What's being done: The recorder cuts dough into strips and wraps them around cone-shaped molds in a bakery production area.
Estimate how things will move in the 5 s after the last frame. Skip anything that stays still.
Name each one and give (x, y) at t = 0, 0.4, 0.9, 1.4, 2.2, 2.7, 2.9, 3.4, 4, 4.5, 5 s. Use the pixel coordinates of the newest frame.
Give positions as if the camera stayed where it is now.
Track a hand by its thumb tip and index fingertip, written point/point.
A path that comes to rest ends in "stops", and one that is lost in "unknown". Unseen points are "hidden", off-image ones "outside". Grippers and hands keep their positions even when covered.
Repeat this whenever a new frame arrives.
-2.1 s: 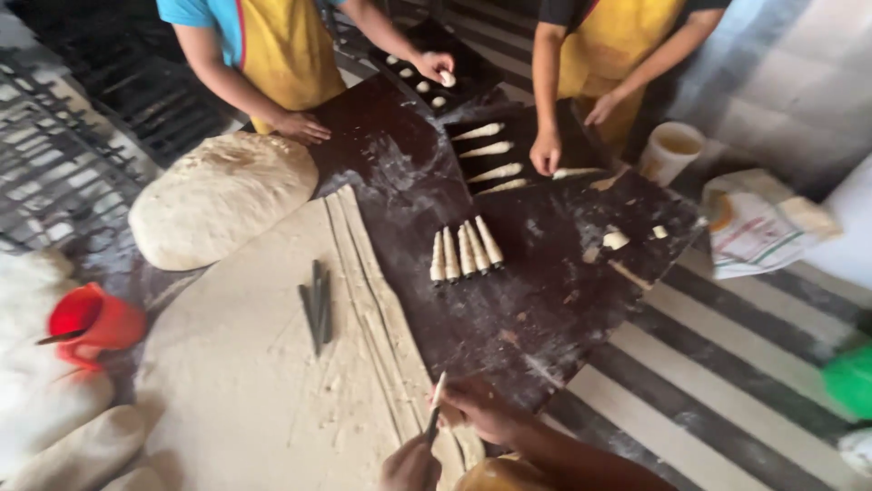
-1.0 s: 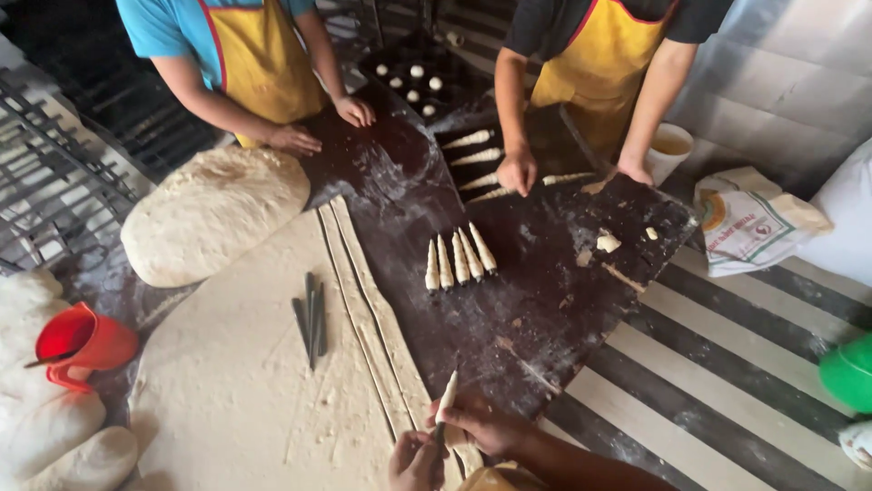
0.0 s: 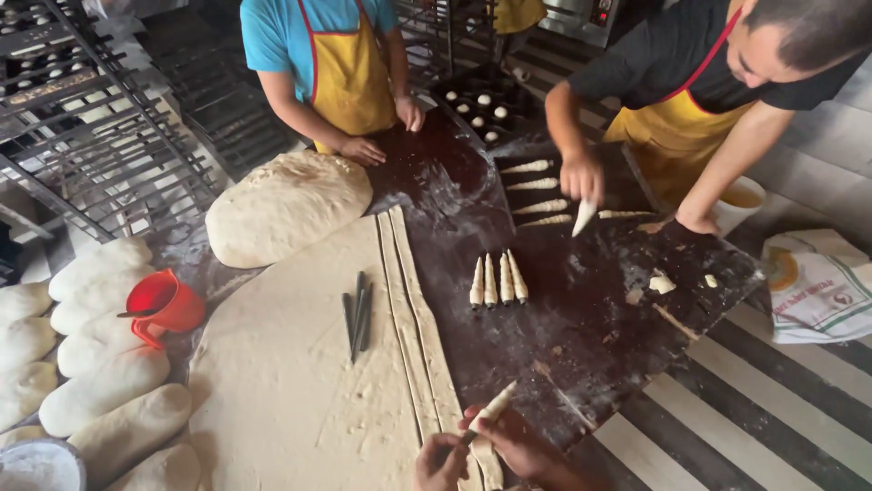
metal cone mold (first dough horn): (488, 413) (483, 418) (486, 426) (490, 411) (493, 425) (488, 415) (489, 408) (498, 410) (504, 395) (536, 360) (571, 356)
left hand: (456, 444)/(458, 445) (447, 447)/(453, 444) (446, 451)/(453, 452) (452, 450)/(456, 450) (448, 459)/(452, 460) (453, 456)/(456, 455) (454, 453)/(455, 450) (465, 454)/(467, 452) (481, 443)/(479, 443) (523, 411)/(518, 411) (583, 377)/(558, 367)
right hand: (484, 421)/(472, 416) (479, 428)/(467, 422) (475, 436)/(464, 435) (478, 438)/(465, 436) (471, 450)/(460, 441) (470, 447)/(464, 448) (475, 442)/(467, 444) (481, 443)/(475, 447) (495, 430)/(487, 432) (535, 397)/(528, 404) (576, 409)/(567, 412)

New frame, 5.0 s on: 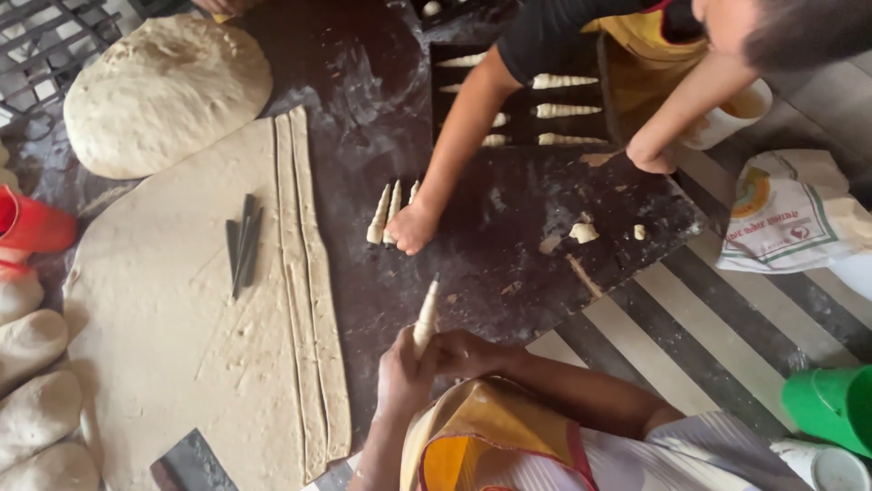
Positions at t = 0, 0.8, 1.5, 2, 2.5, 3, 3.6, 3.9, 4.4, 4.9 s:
metal cone mold (first dough horn): (425, 321) (454, 272) (408, 210) (400, 205) stops
metal cone mold (second dough horn): hidden hidden hidden hidden (247, 248) (245, 241) (256, 355) (262, 368) (283, 334) (310, 343)
long dough strip: (320, 266) (320, 266) (320, 266) (320, 266) (320, 260) (275, 266) (328, 356) (317, 371) (303, 409) (308, 410)
left hand: (435, 341)/(415, 326) (448, 299)/(433, 289) (418, 234)/(406, 223) (346, 325)/(333, 314) (265, 285)/(258, 271) (260, 278)/(259, 262) (280, 384)/(285, 371) (279, 377)/(289, 379) (306, 351)/(310, 354) (315, 362)/(319, 357)
right hand: (428, 366)/(422, 365) (462, 309)/(455, 299) (477, 282)/(474, 268) (442, 295)/(437, 292) (326, 252)/(334, 239) (320, 336)/(322, 306) (320, 283)/(328, 275) (303, 305)/(312, 288) (313, 367)/(309, 338) (315, 385)/(318, 387)

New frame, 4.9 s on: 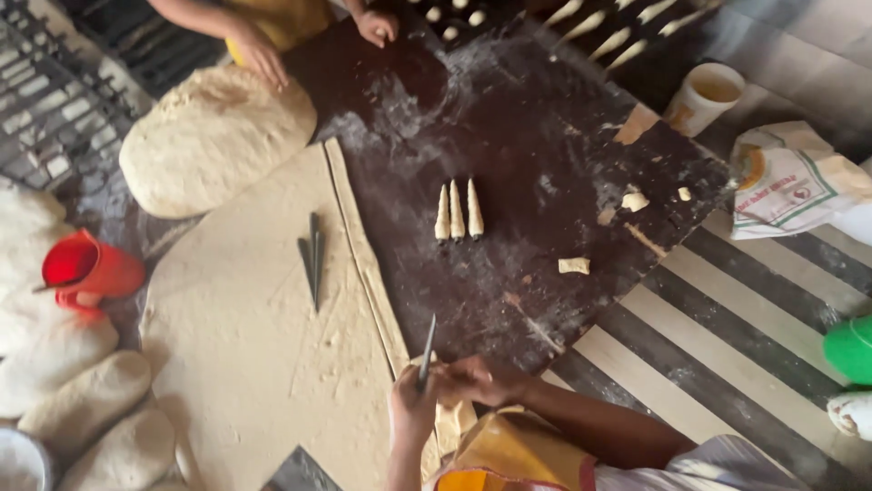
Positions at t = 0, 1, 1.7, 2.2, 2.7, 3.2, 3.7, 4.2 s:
metal cone mold (second dough horn): (426, 352) (446, 365) (449, 361) (443, 365) (444, 362) (446, 343) (450, 343) (456, 343)
long dough strip: (450, 413) (460, 379) (476, 370) (462, 379) (463, 384) (455, 380) (449, 384) (429, 397)
left hand: (431, 372)/(431, 368) (443, 391)/(440, 378) (429, 392)/(434, 378) (424, 391)/(427, 378) (432, 389)/(427, 386) (434, 383)/(434, 382) (437, 384)/(433, 383) (421, 382)/(424, 381)
right hand: (443, 391)/(442, 395) (470, 334)/(459, 330) (460, 330)/(449, 327) (456, 336)/(445, 331) (445, 346)/(432, 338) (448, 349)/(436, 349) (450, 354)/(438, 352) (452, 358)/(441, 350)

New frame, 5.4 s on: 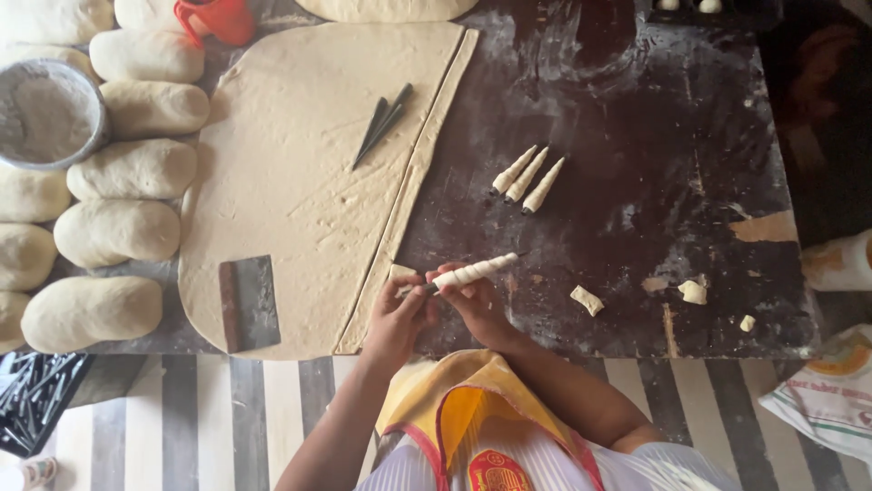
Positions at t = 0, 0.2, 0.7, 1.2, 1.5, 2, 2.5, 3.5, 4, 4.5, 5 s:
metal cone mold (second dough horn): (471, 273) (476, 270) (475, 264) (468, 265) (469, 261) (470, 269) (461, 265) (458, 265) (465, 245) (495, 204) (516, 130)
long dough strip: (439, 297) (443, 296) (438, 302) (439, 298) hidden hidden hidden (443, 317) (452, 299) (456, 303) (436, 308)
left hand: (416, 289)/(415, 287) (418, 287)/(420, 287) (419, 286)/(424, 287) (420, 292)/(422, 291) (424, 291)/(424, 292) (430, 295)/(428, 293) (428, 293)/(431, 296) (453, 306)/(440, 278) (439, 275)/(428, 263) (474, 249)/(465, 231) (499, 172)/(492, 163)
right hand: (445, 290)/(442, 271) (445, 289)/(440, 272) (446, 289)/(441, 270) (443, 293)/(435, 272) (444, 294)/(434, 277) (446, 298)/(436, 277) (447, 295)/(436, 280) (441, 316)/(433, 306) (451, 295)/(443, 280) (463, 262)/(453, 261) (454, 281)/(462, 279)

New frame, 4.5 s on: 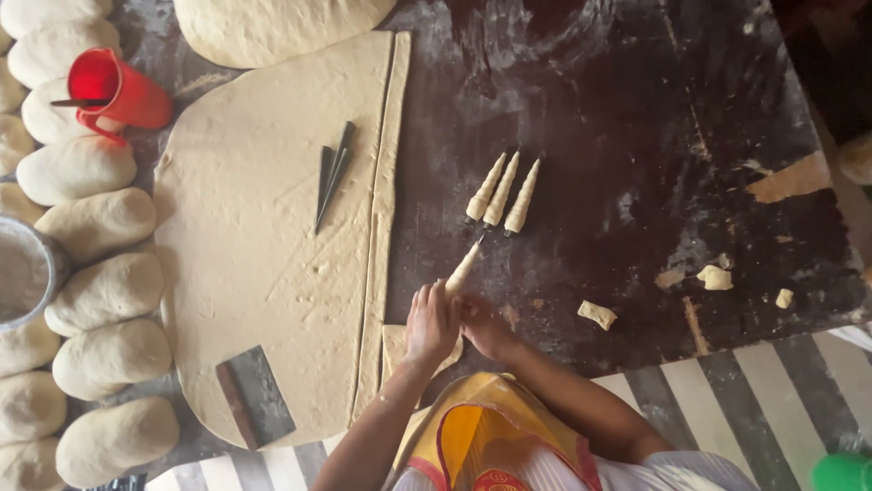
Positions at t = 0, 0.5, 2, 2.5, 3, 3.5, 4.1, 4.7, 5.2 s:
metal cone mold (second dough horn): (462, 270) (469, 170) (468, 183) stops
metal cone mold (third dough horn): (334, 180) (334, 180) (381, 398) (388, 368) (391, 382) (396, 367) (395, 375) (404, 357) (408, 352)
long dough strip: (454, 352) (435, 361) (420, 369) (417, 392) (419, 384) (416, 389) (413, 393) (408, 391) (407, 388)
left hand: (457, 298)/(443, 279) (464, 197)/(455, 186) (359, 419)/(374, 416) (364, 391)/(373, 371) (373, 392)/(387, 385) (372, 387)/(381, 374) (371, 396)/(383, 386) (368, 386)/(388, 380) (362, 369)/(375, 366)
right hand: (451, 307)/(441, 306) (447, 327)/(454, 319) (429, 337)/(423, 332) (414, 362)/(409, 349) (420, 343)/(417, 325) (424, 347)/(417, 336) (423, 355)/(415, 343) (417, 357)/(411, 344) (414, 358)/(409, 341)

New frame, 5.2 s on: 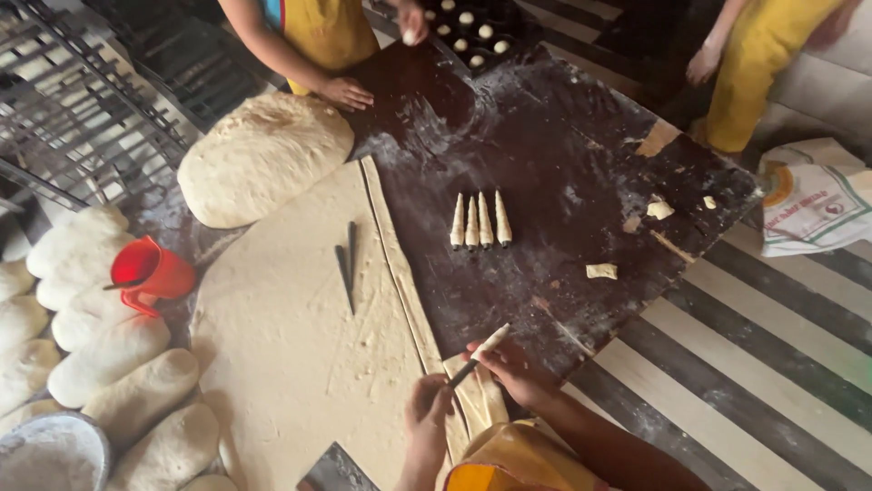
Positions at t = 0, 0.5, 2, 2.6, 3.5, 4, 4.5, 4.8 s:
metal cone mold (third dough horn): (477, 356) (483, 359) (495, 359) (495, 360) (496, 352) (491, 345) (491, 344) (494, 355)
long dough strip: (490, 389) (487, 396) (484, 401) (476, 403) (481, 412) (480, 416) (481, 406) (490, 425)
left hand: (445, 390)/(455, 385) (439, 387)/(450, 385) (455, 394)/(456, 392) (454, 391)/(459, 393) (462, 392)/(463, 388) (465, 392)/(460, 390) (462, 384)/(457, 383) (492, 374)/(463, 348)
right hand: (485, 354)/(474, 350) (482, 366)/(471, 359) (481, 384)/(472, 372) (477, 387)/(468, 371) (479, 391)/(469, 374) (479, 385)/(468, 374) (476, 379)/(470, 379) (484, 396)/(478, 388)

